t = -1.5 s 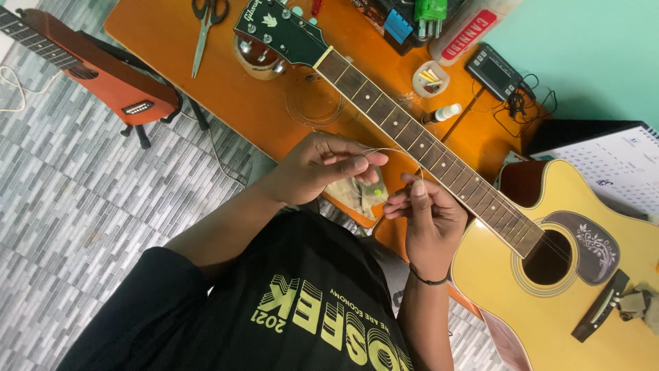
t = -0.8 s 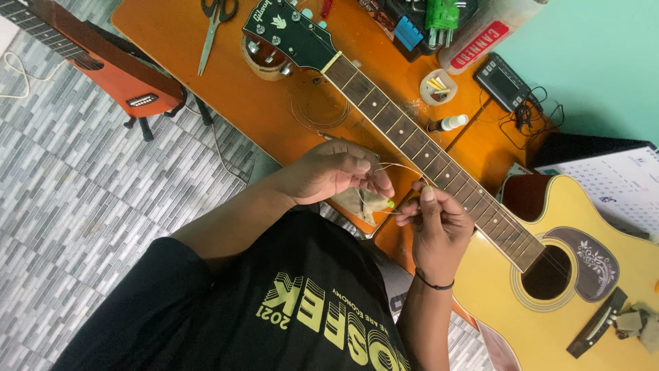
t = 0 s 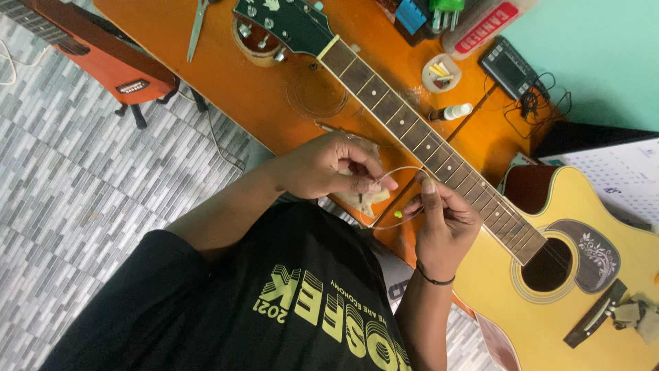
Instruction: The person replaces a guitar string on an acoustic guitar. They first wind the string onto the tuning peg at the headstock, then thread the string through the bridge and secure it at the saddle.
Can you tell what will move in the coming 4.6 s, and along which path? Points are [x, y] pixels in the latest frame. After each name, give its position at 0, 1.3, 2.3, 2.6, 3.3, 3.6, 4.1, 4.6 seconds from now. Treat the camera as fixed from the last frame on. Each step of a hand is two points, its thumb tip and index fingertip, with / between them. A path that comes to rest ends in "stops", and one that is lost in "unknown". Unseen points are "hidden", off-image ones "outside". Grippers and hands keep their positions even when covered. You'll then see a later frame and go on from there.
coiled guitar string with green tag: [396, 196] [396, 199] [393, 192] [399, 198] [423, 202] stops
left hand: [381, 194]/[392, 186] [386, 197]/[393, 161] [383, 186]/[381, 173] [378, 161]/[379, 148] [384, 167]/[388, 166] [411, 192]/[411, 170] [403, 188]/[404, 183] [403, 224]/[418, 232]
right hand: [428, 181]/[422, 177] [427, 191]/[427, 184] [419, 189]/[419, 184] [436, 192]/[424, 189] [463, 189]/[457, 182] [475, 192]/[468, 187] [467, 186]/[455, 179] [459, 186]/[454, 184]

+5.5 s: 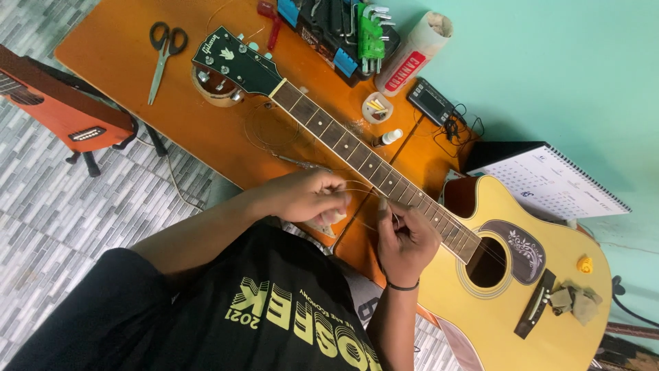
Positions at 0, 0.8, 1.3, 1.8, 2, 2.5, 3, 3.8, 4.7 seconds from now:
coiled guitar string with green tag: [368, 206] [366, 237] [363, 222] [353, 226] [359, 226] [369, 217] [351, 224] [347, 216] [356, 195]
left hand: [346, 202]/[338, 211] [351, 208]/[371, 188] [354, 205]/[371, 180] [352, 204]/[356, 206] [352, 210]/[354, 215] [363, 204]/[356, 214] [356, 192]/[365, 202] [353, 196]/[354, 198] [347, 176]/[353, 165]
right hand: [386, 203]/[385, 205] [391, 211]/[381, 210] [394, 203]/[387, 203] [357, 208]/[361, 201] [377, 204]/[378, 200] [391, 194]/[393, 193] [354, 220]/[359, 213] [353, 206]/[362, 196] [400, 202]/[393, 203]

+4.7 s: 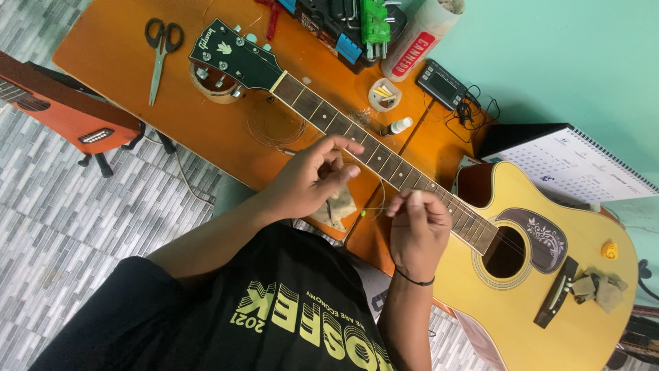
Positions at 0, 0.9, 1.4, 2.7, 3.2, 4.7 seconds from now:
coiled guitar string with green tag: [366, 191] [389, 198] [395, 204] [390, 196] [383, 209] [367, 213]
left hand: [355, 172]/[362, 160] [383, 202]/[381, 202] [383, 215]/[382, 215] [368, 176]/[363, 171] [371, 187]/[370, 181] [383, 187]/[375, 189]
right hand: [412, 195]/[404, 197] [422, 189]/[414, 189] [429, 184]/[421, 185] [457, 187]/[446, 180] [421, 183]/[419, 188] [386, 199]/[378, 218]

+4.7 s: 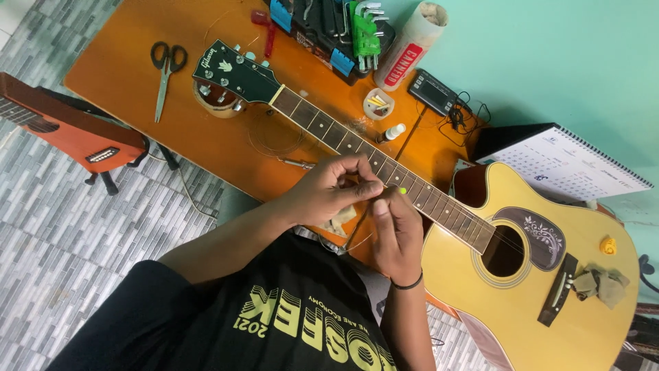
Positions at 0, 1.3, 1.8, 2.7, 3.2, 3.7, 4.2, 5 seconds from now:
coiled guitar string with green tag: [366, 216] [127, 166] [91, 205] [296, 279] [407, 291] outside outside outside
left hand: [379, 191]/[372, 193] [57, 132]/[62, 132] [15, 170]/[14, 180] [277, 311]/[312, 292] [392, 323]/[405, 259] outside/[337, 366] outside outside
right hand: [383, 202]/[377, 221] [151, 149]/[169, 159] [106, 169]/[140, 173] [301, 256]/[300, 252] [436, 276]/[441, 279] outside outside outside

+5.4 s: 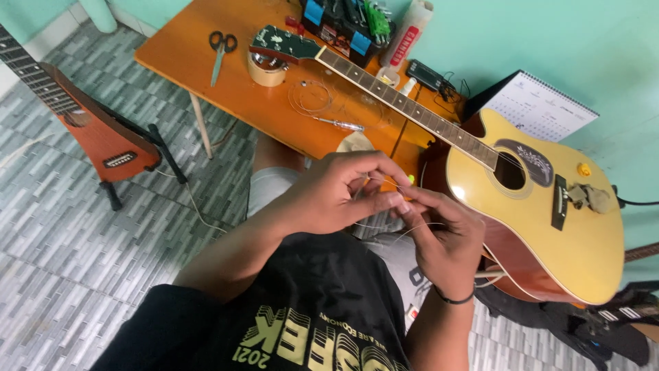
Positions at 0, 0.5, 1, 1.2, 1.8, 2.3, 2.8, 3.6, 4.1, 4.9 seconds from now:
coiled guitar string with green tag: [391, 211] [396, 209] [396, 202] [402, 205] [404, 196] [396, 183] [402, 192] [397, 206] [399, 199] [395, 209]
left hand: [396, 201]/[407, 184] [394, 193]/[404, 193] [383, 186]/[379, 197] [394, 184]/[391, 198] [397, 187]/[401, 171] [382, 169]/[389, 160] [392, 184]/[405, 184] [384, 164]/[403, 168] [386, 169]/[406, 168] [386, 185]/[394, 187]
right hand: [398, 201]/[402, 190] [412, 195]/[412, 186] [415, 201]/[404, 197] [421, 199]/[410, 199] [413, 194]/[410, 193] [431, 185]/[427, 186] [415, 190]/[415, 190] [398, 201]/[404, 204] [409, 197]/[405, 204] [406, 193]/[403, 199]

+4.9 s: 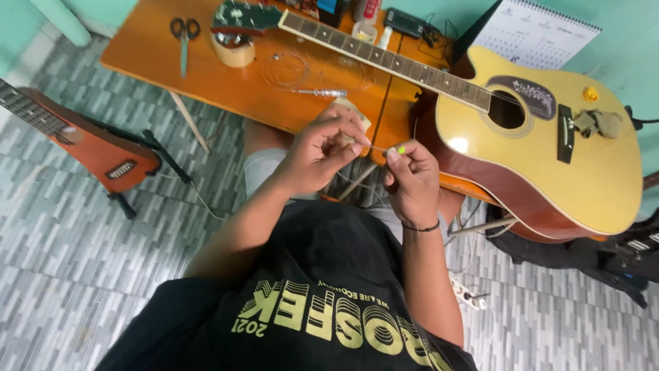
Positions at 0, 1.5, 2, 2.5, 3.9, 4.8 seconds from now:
coiled guitar string with green tag: [377, 165] [365, 172] [367, 158] [380, 165] [371, 183] [380, 161]
left hand: [358, 139]/[367, 141] [355, 158]/[353, 157] [348, 141]/[356, 151] [366, 153]/[349, 163] [378, 158]/[376, 175] [366, 149]/[350, 134]
right hand: [389, 148]/[388, 154] [362, 175]/[373, 177] [404, 147]/[388, 158] [445, 137]/[427, 156] [388, 176]/[389, 204] [433, 150]/[416, 173]

